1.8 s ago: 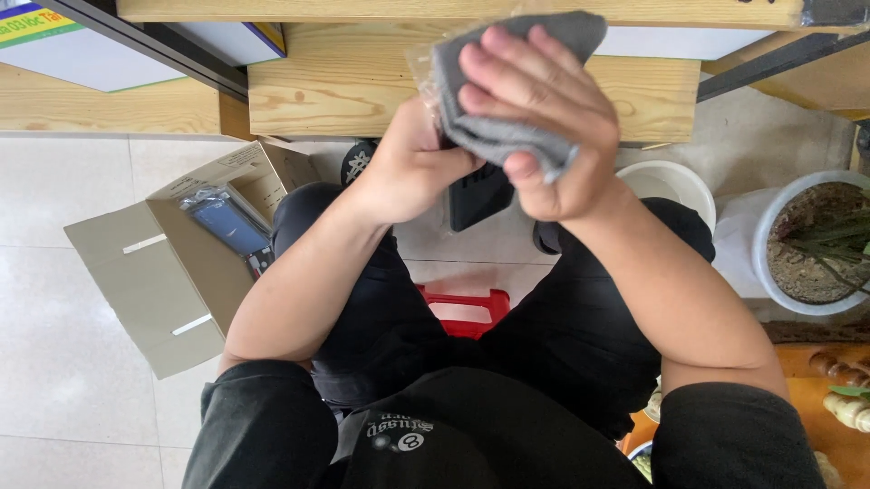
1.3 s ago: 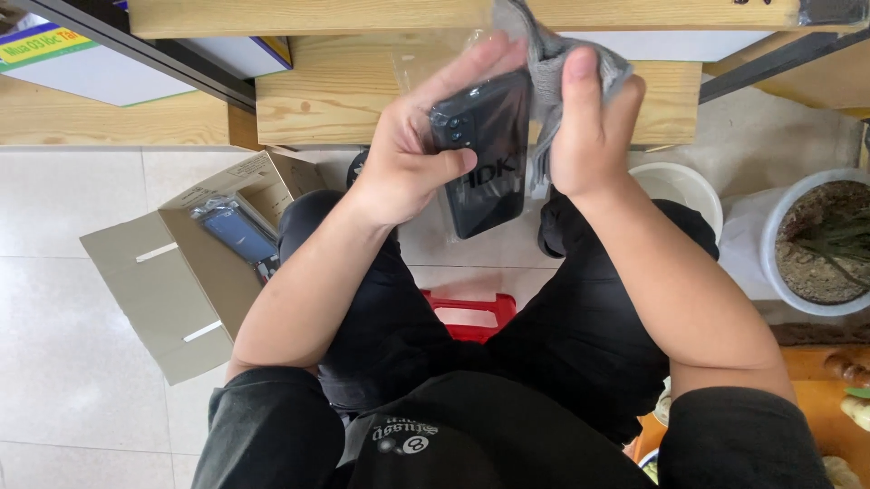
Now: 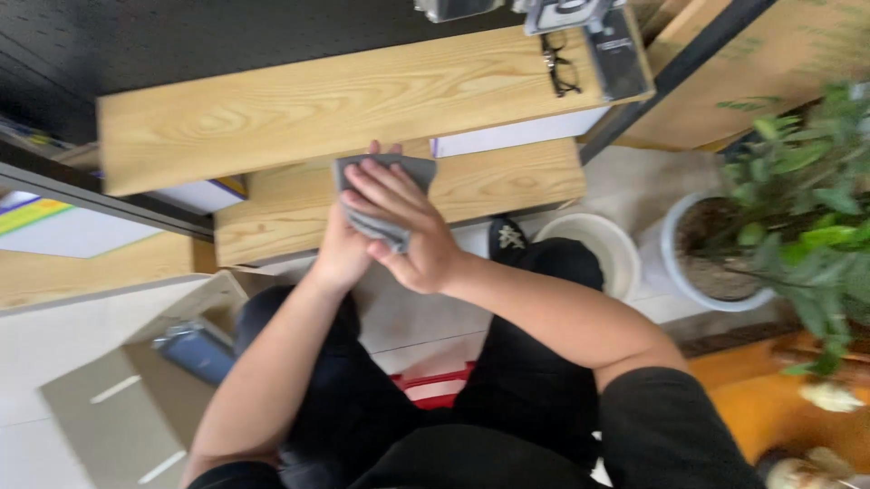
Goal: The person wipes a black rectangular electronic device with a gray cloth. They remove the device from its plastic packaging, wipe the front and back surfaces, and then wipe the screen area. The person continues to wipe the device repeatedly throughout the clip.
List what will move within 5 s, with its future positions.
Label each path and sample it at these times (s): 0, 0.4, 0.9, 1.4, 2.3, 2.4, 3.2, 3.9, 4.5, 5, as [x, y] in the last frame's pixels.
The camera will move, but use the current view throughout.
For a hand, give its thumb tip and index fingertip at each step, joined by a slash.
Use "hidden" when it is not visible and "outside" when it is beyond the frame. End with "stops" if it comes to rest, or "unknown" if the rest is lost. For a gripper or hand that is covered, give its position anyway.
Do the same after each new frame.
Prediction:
black phone case in clear plastic sleeve: hidden [394, 263] [386, 277] [392, 276] [383, 252] [379, 257] [383, 273] [367, 222] [385, 235] [373, 275]
gray cloth: [382, 196] [397, 194] [391, 208] [390, 200] [386, 182] [378, 187] [380, 208] [435, 180] [400, 179] [377, 220]
left hand: [401, 220]/[379, 145] [391, 240]/[395, 182] [392, 255]/[401, 199] [386, 249]/[395, 198] [390, 231]/[371, 158] [394, 233]/[380, 161] [387, 237]/[376, 153] [358, 222]/[340, 135] [389, 239]/[391, 155] [408, 234]/[377, 151]
right hand: [369, 249]/[342, 194] [408, 235]/[376, 197] [403, 260]/[370, 224] [409, 244]/[370, 216] [388, 238]/[357, 174] [382, 241]/[360, 173] [386, 273]/[341, 227] [462, 174]/[453, 185] [395, 183]/[396, 134] [379, 250]/[345, 222]

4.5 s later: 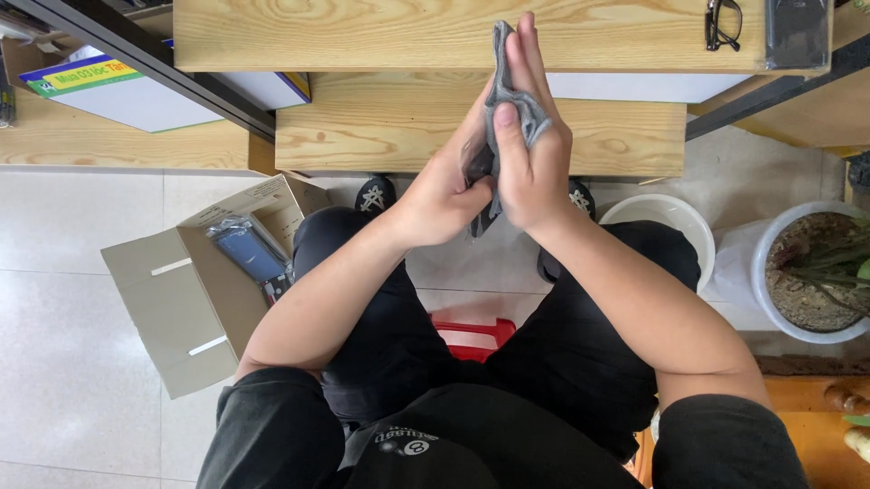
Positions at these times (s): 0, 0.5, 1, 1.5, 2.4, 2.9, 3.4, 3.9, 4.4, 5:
black phone case in clear plastic sleeve: [481, 170] [465, 216] [473, 217] [453, 228] [469, 179] [470, 191] [447, 147] [466, 205] [465, 196] [455, 164]
gray cloth: [511, 102] [481, 152] [491, 139] [498, 154] [507, 123] [497, 124] [549, 100] [484, 116] [490, 119] [553, 95]
left hand: [484, 175]/[502, 69] [509, 171]/[487, 63] [484, 188]/[497, 111] [494, 190]/[504, 174] [486, 133]/[482, 77] [481, 152]/[465, 69] [445, 126]/[425, 36] [478, 168]/[464, 62] [471, 173]/[461, 63] [445, 153]/[443, 41]
right hand: [506, 106]/[514, 41] [482, 189]/[442, 151] [492, 197]/[447, 161] [483, 216]/[447, 183] [524, 175]/[483, 102] [504, 167]/[459, 115] [602, 61]/[597, 73] [498, 143]/[470, 74] [504, 148]/[474, 86] [597, 53]/[591, 62]

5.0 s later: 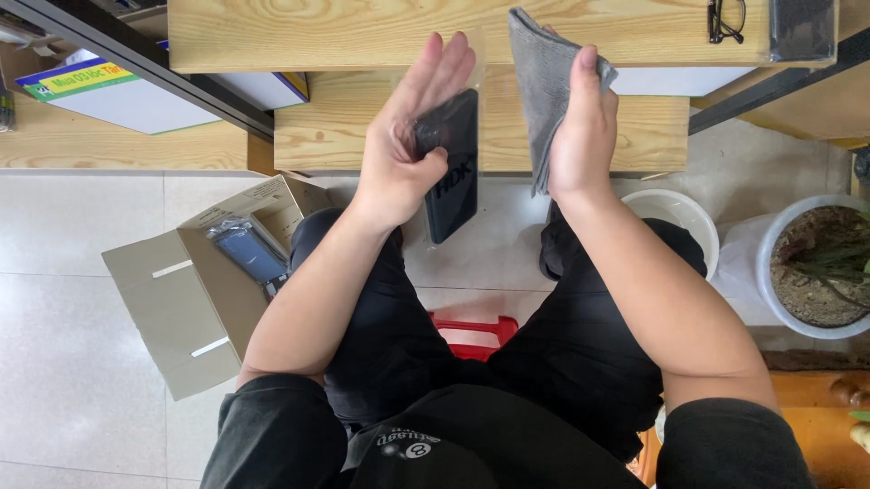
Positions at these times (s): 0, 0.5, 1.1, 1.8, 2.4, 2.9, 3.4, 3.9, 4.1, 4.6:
black phone case in clear plastic sleeve: [451, 166] [471, 185] [469, 219] [453, 206] [465, 223] [473, 203] [463, 158] [458, 208] [433, 90] [359, 76]
gray cloth: [551, 92] [496, 94] [494, 114] [525, 119] [470, 123] [513, 97] [529, 83] [472, 105] [441, 139] [434, 159]
left hand: [441, 154]/[435, 41] [468, 188]/[483, 78] [475, 184]/[477, 178] [435, 182]/[467, 70] [461, 176]/[482, 125] [459, 197]/[489, 84] [447, 107]/[451, 66] [395, 89]/[467, 81] [382, 81]/[405, 22] [279, 41]/[304, 12]
right hand: [594, 50]/[589, 58] [488, 107]/[497, 43] [476, 192]/[443, 120] [544, 131]/[499, 92] [462, 178]/[431, 112] [525, 82]/[495, 93] [510, 145]/[506, 68] [433, 178]/[423, 99] [408, 208]/[386, 142] [433, 210]/[401, 185]

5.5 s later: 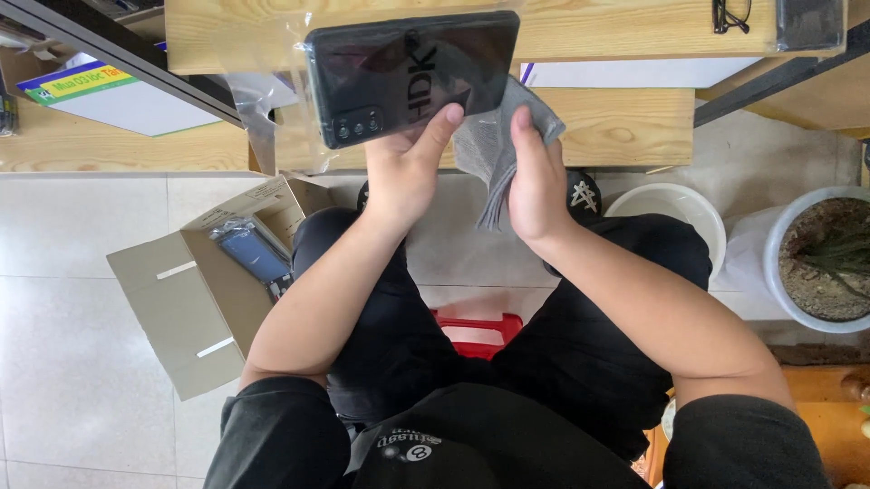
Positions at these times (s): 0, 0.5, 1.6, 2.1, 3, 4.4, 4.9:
black phone case in clear plastic sleeve: [412, 77] [410, 80] [363, 62] [406, 75] [512, 152] [483, 115] [439, 89]
gray cloth: [502, 143] [489, 165] [479, 155] [451, 143] [578, 45] [568, 90] [440, 158]
left hand: [455, 110]/[448, 83] [455, 109]/[448, 87] [412, 96]/[413, 81] [371, 78]/[405, 43] [501, 184]/[518, 114] [451, 134]/[477, 97] [363, 83]/[395, 27]
right hand: [523, 110]/[503, 90] [498, 124]/[467, 104] [509, 108]/[466, 111] [428, 192]/[428, 144] [585, 46]/[545, 56] [606, 51]/[605, 26] [414, 225]/[394, 150]

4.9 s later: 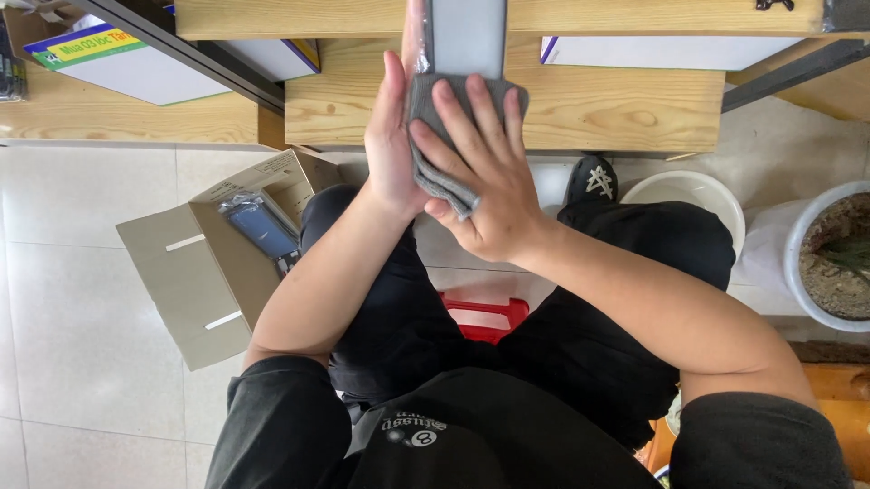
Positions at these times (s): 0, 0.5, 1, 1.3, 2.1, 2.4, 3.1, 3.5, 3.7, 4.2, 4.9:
black phone case in clear plastic sleeve: [465, 61] [525, 133] [460, 56] [443, 64] [554, 111] [497, 97] [493, 84] [453, 129] [503, 105] [463, 48] [479, 62]
gray cloth: [464, 136] [569, 43] [529, 92] [450, 131] [609, 57] [559, 88] [572, 58] [488, 83] [576, 22] [546, 59] [478, 96]
left hand: [385, 52]/outside [538, 169]/[538, 66] [429, 68]/[412, 7] [366, 80]/[406, 6] [552, 202]/[552, 74] [491, 122]/[499, 43] [472, 119]/[489, 48] [475, 131]/[492, 93] [489, 134]/[500, 54] [390, 51]/[436, 11] [395, 59]/[479, 31]
right hand: [432, 206]/[415, 126] [559, 59]/outside [533, 142]/[515, 49] [455, 190]/[428, 112] [647, 22]/[614, 12] [572, 159]/[548, 51] [600, 58]/[598, 112] [490, 133]/[466, 62] [577, 24]/outside [517, 125]/[519, 42] [457, 171]/[450, 86]

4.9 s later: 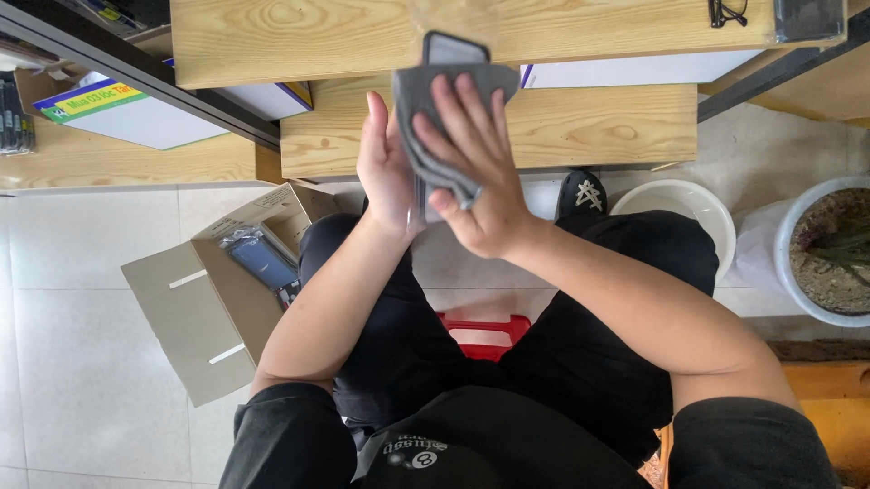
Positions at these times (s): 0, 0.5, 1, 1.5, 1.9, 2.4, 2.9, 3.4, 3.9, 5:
black phone case in clear plastic sleeve: [449, 95] [480, 178] [396, 104] [474, 190] [450, 161] [461, 207] [475, 210] [459, 171] hidden [464, 132]
gray cloth: [450, 125] [516, 59] [446, 139] [502, 88] [536, 99] [460, 132] [466, 120] [524, 96] [451, 153] [450, 170]
left hand: [372, 97]/[446, 68] [498, 199]/[492, 100] [345, 78]/[339, 19] [453, 173]/[471, 109] [453, 135]/[455, 83] [466, 180]/[459, 187] [468, 183]/[478, 171] [459, 172]/[458, 79] [476, 148]/[429, 59] [480, 165]/[422, 66]
right hand: [437, 194]/[424, 118] [520, 91]/[514, 17] [446, 194]/[440, 122] [503, 136]/[511, 50] [555, 122]/[532, 51] [472, 210]/[431, 148] [478, 189]/[432, 145] [546, 88]/[508, 57] [442, 215]/[422, 143] [459, 213]/[424, 158]

